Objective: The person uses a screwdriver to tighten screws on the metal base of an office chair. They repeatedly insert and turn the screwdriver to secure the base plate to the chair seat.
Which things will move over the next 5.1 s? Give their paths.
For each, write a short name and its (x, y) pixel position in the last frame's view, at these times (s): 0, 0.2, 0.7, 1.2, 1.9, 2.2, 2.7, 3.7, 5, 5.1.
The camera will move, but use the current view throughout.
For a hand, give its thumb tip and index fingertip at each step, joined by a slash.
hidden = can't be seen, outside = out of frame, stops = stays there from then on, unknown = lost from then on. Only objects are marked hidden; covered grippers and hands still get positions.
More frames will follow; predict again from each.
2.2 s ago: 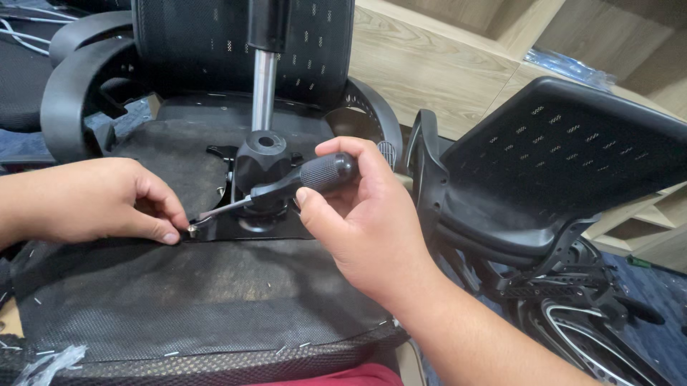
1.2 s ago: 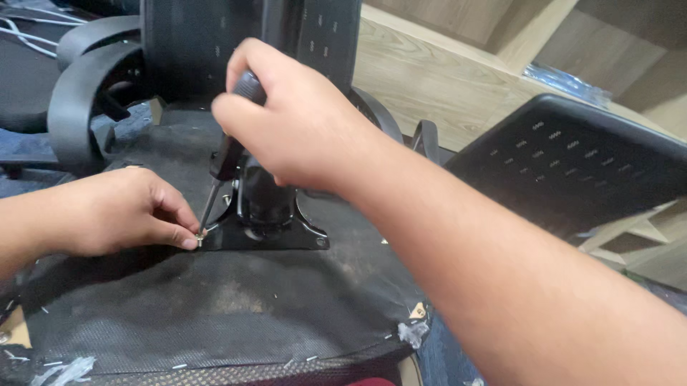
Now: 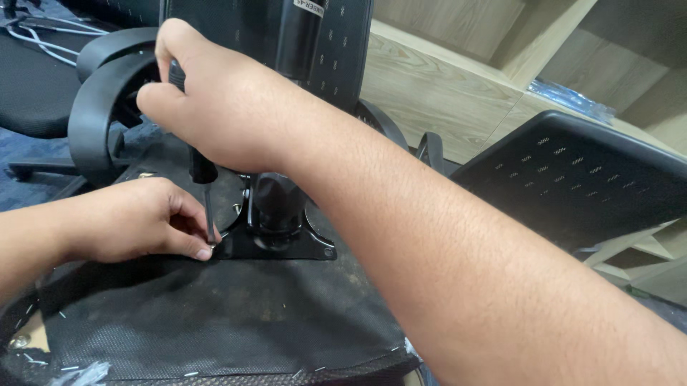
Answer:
black-handled screwdriver: (200, 159) (205, 161) (215, 164) (219, 168) (217, 173) (220, 173) (222, 175) (219, 175) (281, 174) (287, 173)
left hand: (213, 257)/(207, 250) (215, 257)/(215, 250) (219, 258)/(217, 252) (220, 260)/(215, 258) (221, 260)/(207, 262) (223, 260)/(210, 262) (219, 260)/(221, 251) (226, 258)/(216, 260) (224, 256)/(216, 259) (224, 254)/(210, 253)
right hand: (148, 96)/(171, 75) (153, 79)/(187, 75) (174, 82)/(201, 76) (185, 88)/(220, 92) (178, 90)/(217, 91) (199, 110)/(225, 80) (194, 109)/(223, 95) (193, 117)/(214, 83) (301, 119)/(313, 125) (307, 114)/(319, 125)

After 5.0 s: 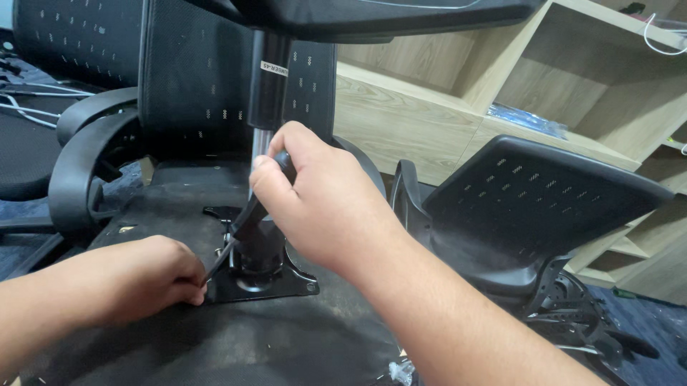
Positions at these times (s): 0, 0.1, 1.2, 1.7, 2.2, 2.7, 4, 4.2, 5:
black-handled screwdriver: (248, 218) (253, 217) (267, 221) (274, 217) (281, 216) (273, 221) (247, 234) (238, 234) (191, 211)
small metal screw: (204, 289) hidden hidden (206, 277) (198, 284) (190, 293) stops
left hand: (203, 301)/(195, 305) (204, 299)/(189, 299) (194, 302)/(177, 296) (191, 306)/(202, 303) (201, 302)/(174, 303) (175, 305)/(179, 301) (190, 305)/(181, 305) stops
right hand: (262, 167)/(275, 170) (266, 163)/(281, 169) (286, 166)/(296, 173) (299, 158)/(307, 169) (307, 161)/(316, 171) (289, 176)/(303, 190) (261, 217)/(271, 179) (246, 222)/(252, 160) (151, 156)/(190, 140)

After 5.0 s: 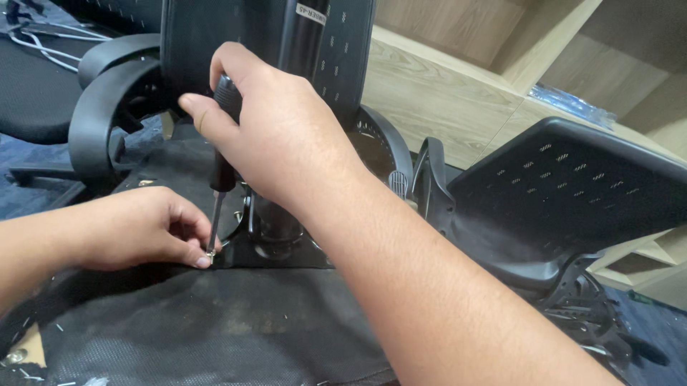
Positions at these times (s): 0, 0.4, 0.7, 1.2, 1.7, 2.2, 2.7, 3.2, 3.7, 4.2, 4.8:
black-handled screwdriver: (222, 167) (223, 167) (219, 168) (215, 177) (201, 188) (287, 179) (314, 187) (315, 189) (312, 183) (304, 189) (282, 191)
left hand: (208, 267)/(202, 265) (210, 268)/(212, 259) (212, 268)/(212, 264) (226, 269)/(217, 267) (215, 266)/(209, 265) (210, 263)/(219, 254) (195, 269)/(209, 260) (225, 262)/(187, 261) (207, 265)/(202, 259) (214, 270)/(213, 260) (199, 267)/(197, 260)
right hand: (186, 103)/(226, 90) (197, 96)/(226, 86) (178, 99)/(202, 73) (187, 116)/(218, 97) (186, 147)/(210, 131) (311, 125)/(319, 134) (344, 140)/(345, 145) (352, 137)/(353, 149) (320, 154)/(342, 128) (313, 162)/(331, 135) (298, 182)/(339, 109)

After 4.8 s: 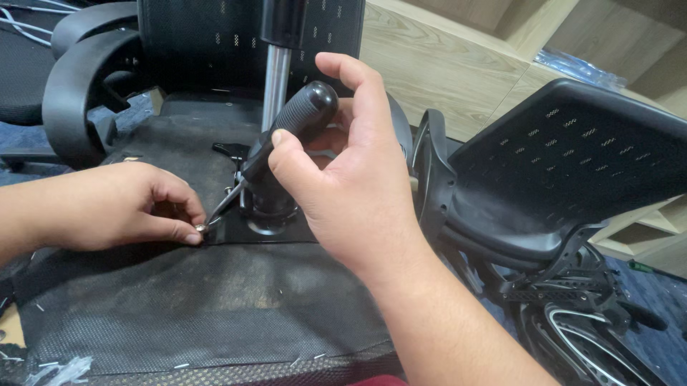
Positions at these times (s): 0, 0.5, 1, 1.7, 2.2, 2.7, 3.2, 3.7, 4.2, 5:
black-handled screwdriver: (265, 155) (261, 161) (249, 161) (169, 129) (180, 135) (202, 131) (211, 134) (212, 136) (210, 137) (208, 141)
left hand: (193, 243)/(191, 236) (202, 239)/(200, 234) (200, 240)/(197, 237) (201, 245)/(205, 245) (207, 242)/(203, 243) (207, 240)/(194, 246) (206, 242)/(201, 244) (207, 241)/(203, 244) (209, 242)/(209, 245) (206, 239)/(196, 244)
right hand: (281, 145)/(322, 65) (279, 164)/(284, 88) (265, 166)/(259, 85) (126, 93)/(136, 47) (128, 66)/(157, 62) (163, 76)/(181, 50) (173, 81)/(187, 47) (173, 80)/(198, 53) (184, 86)/(209, 51) (182, 83)/(215, 61)

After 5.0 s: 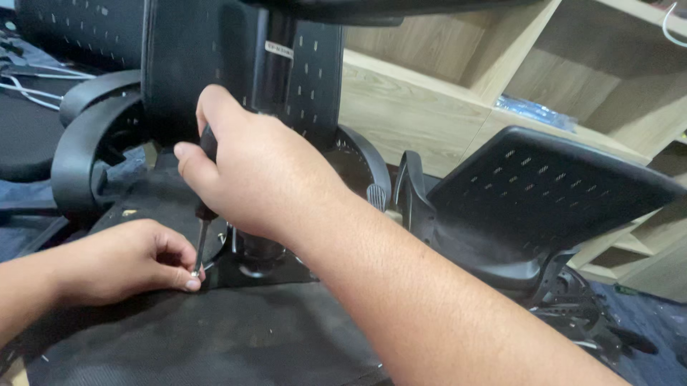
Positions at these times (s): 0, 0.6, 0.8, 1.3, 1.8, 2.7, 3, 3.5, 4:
black-handled screwdriver: (206, 202) (254, 231) (260, 236) (263, 229) (263, 227) (210, 198) (209, 195) (201, 190) (193, 185)
left hand: (199, 288)/(189, 294) (177, 293)/(185, 284) (155, 281)/(168, 279) (179, 291)/(177, 288) (180, 288)/(178, 285) (192, 185)/(203, 131) (207, 174)/(220, 97) (209, 150)/(228, 106) (217, 149)/(215, 102)
right hand: (186, 156)/(214, 134) (251, 208)/(280, 181) (255, 220)/(280, 190) (272, 215)/(290, 176) (279, 224)/(284, 172) (192, 163)/(218, 126) (175, 165)/(205, 82) (357, 262)/(354, 252) (335, 278)/(335, 278)

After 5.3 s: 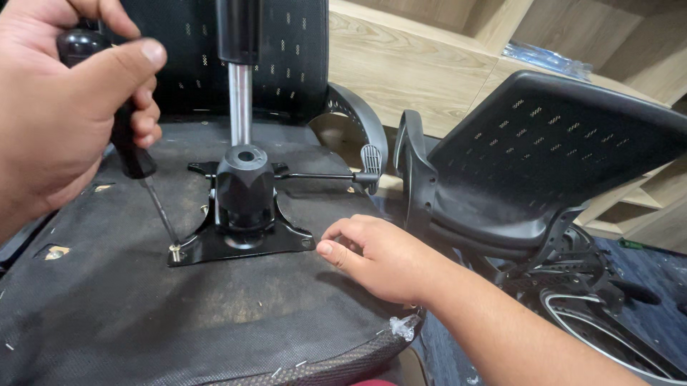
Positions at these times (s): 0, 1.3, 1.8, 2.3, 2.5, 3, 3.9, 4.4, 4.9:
black-handled screwdriver: (129, 148) (91, 155) (113, 154) (122, 155) (117, 157) (119, 155) (155, 145) (151, 141) (142, 145)
left hand: (151, 57)/(132, 47) (18, 23)/(64, 78) (36, 31)/(81, 79) (50, 32)/(90, 85) (39, 25)/(86, 77) (52, 25)/(91, 79) (111, 32)/(159, 41) (102, 26)/(170, 46) (120, 57)/(118, 32)

